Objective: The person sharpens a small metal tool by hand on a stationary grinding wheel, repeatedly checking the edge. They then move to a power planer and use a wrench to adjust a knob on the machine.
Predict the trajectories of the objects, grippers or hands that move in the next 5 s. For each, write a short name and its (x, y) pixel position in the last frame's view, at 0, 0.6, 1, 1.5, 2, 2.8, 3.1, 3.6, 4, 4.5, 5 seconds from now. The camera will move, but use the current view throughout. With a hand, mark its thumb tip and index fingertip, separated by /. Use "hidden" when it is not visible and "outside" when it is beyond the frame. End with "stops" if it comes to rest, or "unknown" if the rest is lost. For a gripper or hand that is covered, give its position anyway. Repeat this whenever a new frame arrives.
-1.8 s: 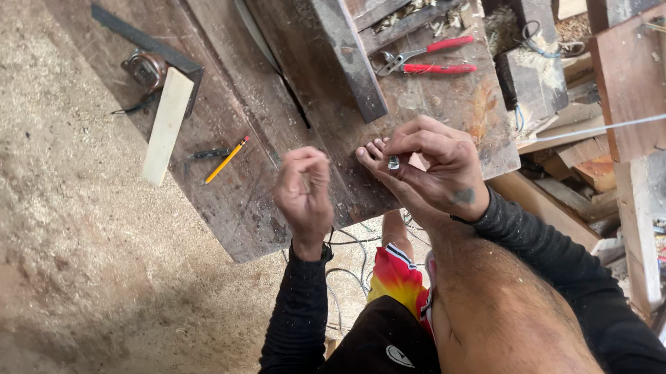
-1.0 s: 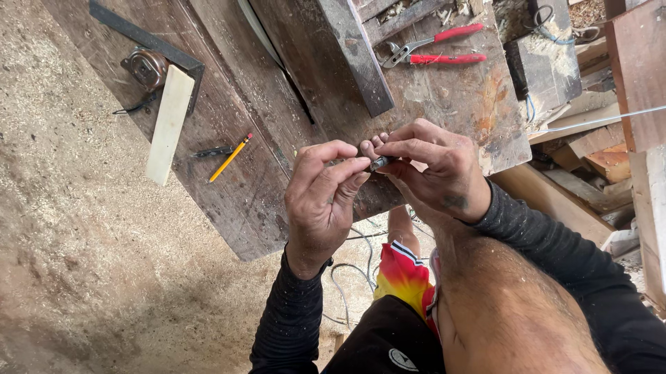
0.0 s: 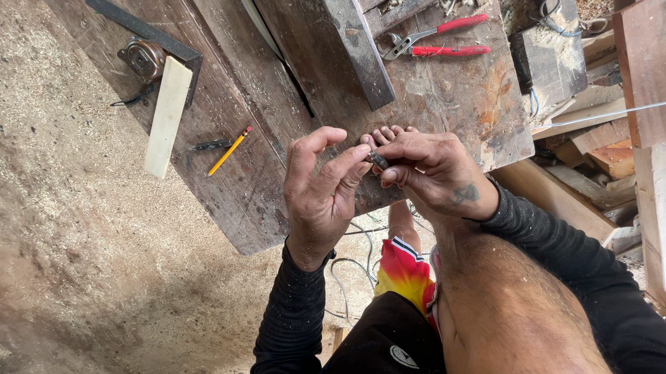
small metal router bit: (379, 161) (381, 155) (384, 156) (405, 174) (404, 157) (370, 167) (364, 170) (336, 210) (327, 280) (336, 299) (397, 330)
left hand: (373, 167)/(371, 146) (370, 167)/(366, 146) (372, 167)/(372, 148) (416, 176)/(421, 168) (412, 172)/(412, 161) (379, 180)/(381, 170) (372, 182)/(377, 173) (339, 218)/(338, 223) (333, 275)/(339, 282) (338, 295)/(343, 294) (397, 325)/(404, 324)
right hand: (382, 180)/(374, 154) (391, 169)/(375, 152) (396, 170)/(375, 150) (423, 181)/(419, 183) (402, 163)/(397, 140) (383, 164)/(370, 138) (377, 164)/(365, 140) (373, 179)/(352, 161) (377, 207)/(355, 189) (390, 190)/(376, 165) (442, 188)/(441, 156)

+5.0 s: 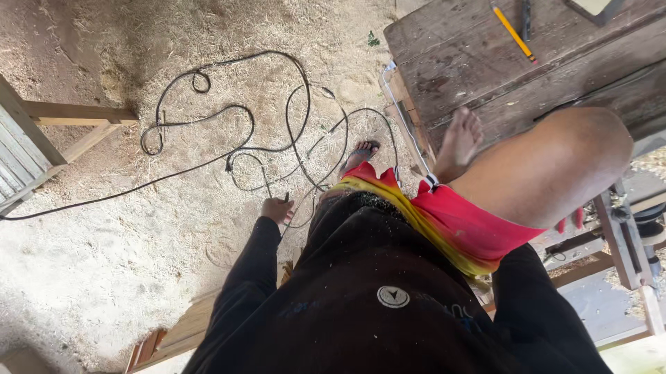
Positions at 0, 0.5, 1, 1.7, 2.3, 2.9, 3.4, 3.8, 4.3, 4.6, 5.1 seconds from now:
small metal router bit: (286, 197) (289, 201) (294, 155) (331, 129) (352, 142) (405, 147) (371, 149) (369, 148) (364, 134) (339, 127) (304, 119)
left hand: (295, 197)/(293, 203) (296, 205)/(295, 211) (301, 161)/(299, 166) (338, 137)/(330, 141) (362, 151)/(352, 154) (405, 157)/(397, 156) (374, 160)/(365, 159) (371, 159)/(363, 159) (368, 145)/(361, 145) (342, 137)/(335, 138) (315, 130)/(308, 132)
right hand: (492, 224)/(512, 220) (480, 212)/(505, 220) (479, 215)/(531, 217) (483, 212)/(534, 220) (496, 212)/(529, 220) (509, 371)/outside outside outside outside outside outside

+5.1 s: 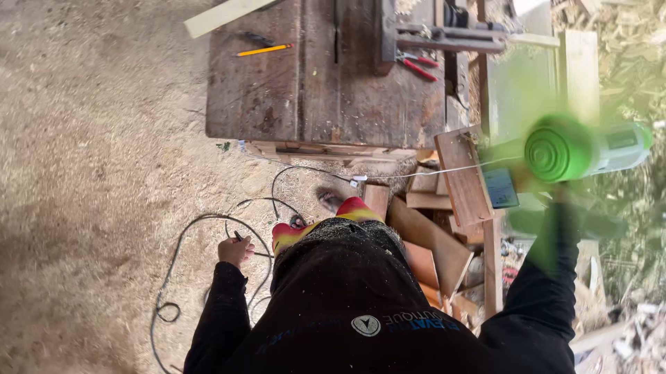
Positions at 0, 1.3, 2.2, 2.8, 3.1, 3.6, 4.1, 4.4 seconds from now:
small metal router bit: (238, 237) (277, 279) (263, 348) outside outside outside outside outside
green electric fan on wooden stand: (570, 149) (439, 71) hidden hidden hidden hidden hidden hidden
left hand: (252, 233)/(251, 240) (287, 270)/(290, 275) (261, 334)/(273, 332) outside outside outside outside outside
right hand: (555, 163)/(569, 166) (435, 54)/(442, 50) (326, 202)/(326, 192) (257, 289)/(258, 281) (194, 333)/(195, 326) outside outside outside

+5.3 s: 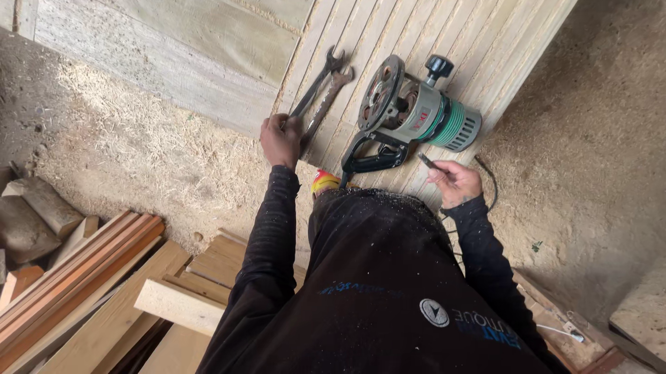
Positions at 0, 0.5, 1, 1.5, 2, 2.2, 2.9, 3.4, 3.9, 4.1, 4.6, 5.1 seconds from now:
small metal router bit: (428, 162) (394, 169) (391, 180) (396, 178) (388, 175) (355, 124) hidden hidden (375, 97) (375, 97) (375, 97) hidden
silver combination wrench: (313, 89) (304, 99) (285, 104) stops
rusty brown combination wrench: (324, 106) (324, 106) (314, 125) (295, 118) (311, 101) stops
left hand: (291, 121)/(286, 122) (285, 137)/(273, 135) (317, 138)/(306, 135) (302, 128)/(295, 137) (377, 169)/(383, 166) (346, 126)/(349, 126) (377, 101)/(377, 99) (377, 105)/(378, 92) (368, 95)/(364, 83) (364, 101)/(362, 87) (362, 99)/(362, 83) (363, 108)/(363, 85)
right hand: (429, 175)/(429, 168) (399, 179)/(399, 169) (398, 187)/(397, 177) (404, 182)/(402, 174) (397, 178)/(398, 166) (442, 139)/(445, 133) (392, 127)/(393, 106) (393, 129)/(391, 106) (389, 130)/(395, 117) (390, 131)/(397, 115) (391, 131)/(399, 108) (393, 126)/(398, 97)

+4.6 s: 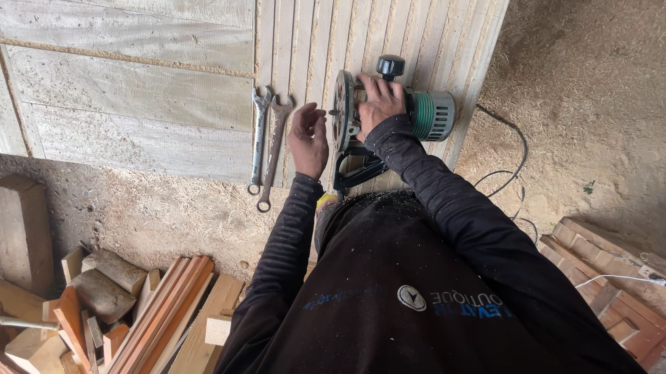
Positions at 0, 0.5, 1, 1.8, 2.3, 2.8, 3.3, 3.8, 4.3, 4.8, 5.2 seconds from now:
silver combination wrench: (258, 139) (258, 139) (258, 139) (258, 139) (258, 139) (258, 139) (258, 139) (258, 137) (260, 136) (240, 124) (243, 20)
rusty brown combination wrench: (274, 152) (274, 152) (273, 143) (300, 194) (353, 231) (424, 248) (385, 220) (372, 205) (393, 160) (383, 214) (389, 215)
left hand: (320, 119)/(315, 105) (324, 128)/(316, 106) (256, 160)/(247, 163) (325, 213)/(336, 223) (285, 182)/(293, 193) (348, 156)/(339, 146) (319, 134)/(313, 125) (260, 166)/(255, 165) (259, 185)/(260, 190) (217, 158)/(210, 155) (256, 51)/(221, 35)
right hand: (364, 136)/(364, 112) (364, 132)/(359, 102) (362, 138)/(362, 100) (341, 210)/(323, 192) (363, 224)/(360, 221) (509, 282)/(476, 249) (406, 259)/(417, 233) (381, 243)/(389, 233) (432, 115)/(422, 110) (397, 226)/(399, 223) (395, 228)/(398, 224)

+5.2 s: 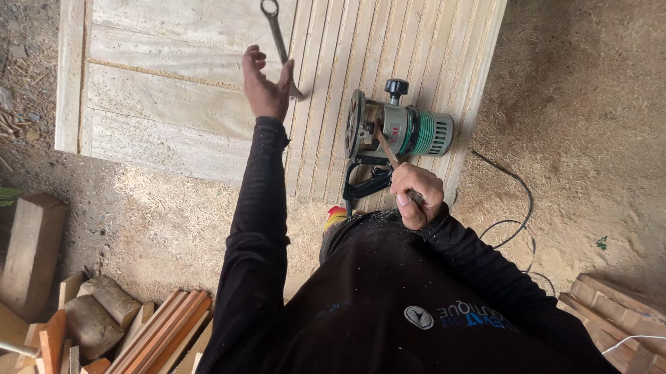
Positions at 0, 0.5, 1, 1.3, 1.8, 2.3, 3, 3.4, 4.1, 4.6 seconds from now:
silver combination wrench: (281, 48) (295, 27) (330, 27) (271, 53) (288, 78) (379, 43) (382, 33) (385, 15) (381, 147) (366, 168)
rusty brown combination wrench: (394, 162) (395, 151) (399, 141) (404, 144) (399, 149) (396, 166) (399, 169) (400, 166) (410, 136) hidden
left hand: (289, 64)/(264, 49) (294, 60)/(287, 49) (340, 57)/(344, 64) (280, 57)/(291, 50) (297, 84)/(292, 67) (379, 41)/(390, 41) (382, 28)/(380, 56) (390, 15)/(391, 43) (397, 151)/(390, 143) (371, 204)/(367, 187)
right hand: (400, 192)/(402, 194) (397, 197)/(405, 192) (398, 189)/(406, 183) (403, 185)/(408, 182) (405, 171)/(402, 173) (388, 214)/(396, 209) (385, 220)/(395, 213) (384, 219)/(396, 211) (427, 116)/(418, 122) unknown

